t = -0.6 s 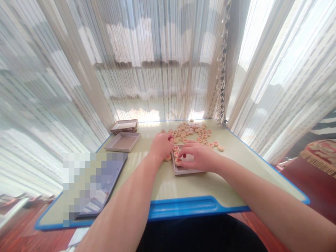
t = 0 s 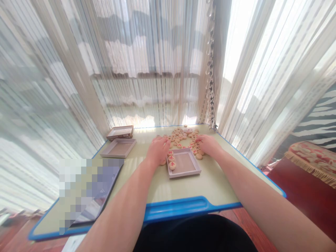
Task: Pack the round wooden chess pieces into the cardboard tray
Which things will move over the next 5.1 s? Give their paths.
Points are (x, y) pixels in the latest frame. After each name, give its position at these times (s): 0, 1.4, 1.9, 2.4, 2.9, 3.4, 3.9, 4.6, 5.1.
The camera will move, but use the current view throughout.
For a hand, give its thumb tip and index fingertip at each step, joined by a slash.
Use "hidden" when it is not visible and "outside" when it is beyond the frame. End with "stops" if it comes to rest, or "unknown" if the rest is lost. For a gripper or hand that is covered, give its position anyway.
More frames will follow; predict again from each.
round wooden chess piece with red character: hidden hidden (198, 144) (180, 160) (183, 167) (179, 171) (176, 172) (172, 172) (172, 172)
right hand: (202, 142)/(196, 142) (197, 143)/(197, 141) (195, 142)/(196, 142) (181, 159)/(181, 157) (188, 169)/(183, 165) (183, 171)/(181, 168) (183, 170)/(180, 170) (179, 173)/(179, 169) (178, 171)/(179, 168)

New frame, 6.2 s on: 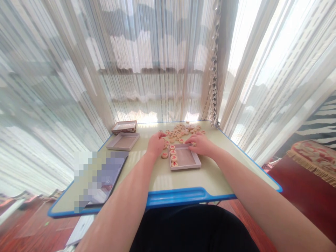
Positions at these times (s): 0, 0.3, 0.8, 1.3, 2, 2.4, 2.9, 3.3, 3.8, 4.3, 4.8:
round wooden chess piece: (165, 155) (165, 155) (166, 157) (168, 143) (179, 142) (179, 141) (180, 141) (182, 142) hidden hidden hidden
left hand: (161, 140)/(166, 137) (162, 141)/(165, 141) (167, 157)/(163, 153) (168, 146)/(167, 144) (182, 144)/(181, 145) (181, 144)/(180, 142) (184, 144)/(182, 141) (185, 146)/(183, 142) (167, 130)/(164, 131) (168, 131)/(167, 134) (168, 131)/(167, 135)
right hand: (191, 147)/(186, 145) (193, 145)/(185, 145) (191, 145)/(185, 145) (192, 144)/(185, 145) (183, 143)/(182, 143) (183, 144)/(181, 143) (182, 144)/(182, 142) (182, 145)/(182, 143) (184, 164)/(183, 161) (182, 167)/(181, 167) (179, 165)/(184, 166)

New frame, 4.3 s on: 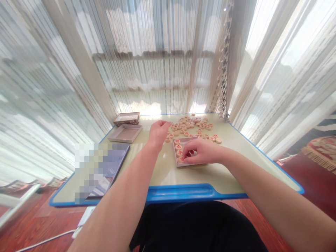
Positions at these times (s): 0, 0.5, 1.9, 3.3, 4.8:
left hand: (171, 122)/(170, 126) (172, 123)/(171, 127) (171, 124)/(171, 128) (168, 132)/(169, 132) (170, 133)/(172, 136)
right hand: (186, 161)/(186, 161) (183, 160)/(189, 160) (182, 160)/(180, 157) (202, 129)/(197, 128) (196, 132)/(198, 132)

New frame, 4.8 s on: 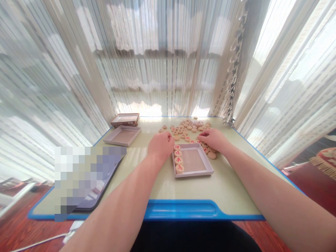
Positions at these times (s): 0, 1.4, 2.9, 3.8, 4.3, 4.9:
round wooden chess piece with red character: (200, 141) (189, 156) (184, 150) stops
left hand: (170, 137)/(172, 141) (178, 140)/(175, 147) (175, 141)/(174, 148) (164, 141)/(171, 140) (165, 138)/(171, 138) (168, 137)/(172, 139)
right hand: (198, 137)/(200, 138) (191, 157)/(191, 155) (186, 150)/(187, 151) (202, 137)/(195, 141) (210, 135)/(206, 134) (215, 137)/(210, 137)

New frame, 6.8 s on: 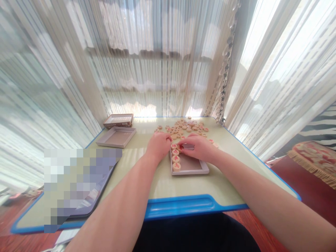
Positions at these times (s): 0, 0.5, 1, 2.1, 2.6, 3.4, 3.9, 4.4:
left hand: (167, 140)/(172, 143) (167, 140)/(172, 143) (168, 139)/(172, 143) (168, 139)/(173, 143) (170, 136)/(171, 130) (177, 137)/(178, 134) (184, 142)/(181, 132) (174, 140)/(177, 138)
right hand: (181, 150)/(178, 146) (182, 149)/(179, 149) (182, 151)/(178, 142) (202, 150)/(200, 150) (203, 149)/(200, 148) (210, 147)/(207, 145) (211, 152)/(203, 148) (212, 152)/(207, 149)

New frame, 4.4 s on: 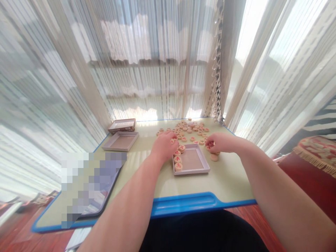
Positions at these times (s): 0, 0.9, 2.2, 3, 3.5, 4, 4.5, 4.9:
round wooden chess piece with red character: (210, 146) (189, 155) (188, 157) (184, 156) stops
left hand: (174, 142)/(177, 140) (177, 142)/(178, 141) (175, 143)/(176, 146) (176, 143)/(175, 148) (177, 143)/(176, 148) (177, 143)/(175, 149) (177, 143)/(176, 148) (177, 142)/(179, 143)
right hand: (212, 151)/(207, 149) (189, 160)/(190, 155) (192, 159)/(191, 157) (188, 157)/(189, 158) (187, 157)/(187, 156) (187, 156)/(188, 155) (203, 136)/(201, 138) (199, 142)/(193, 142)

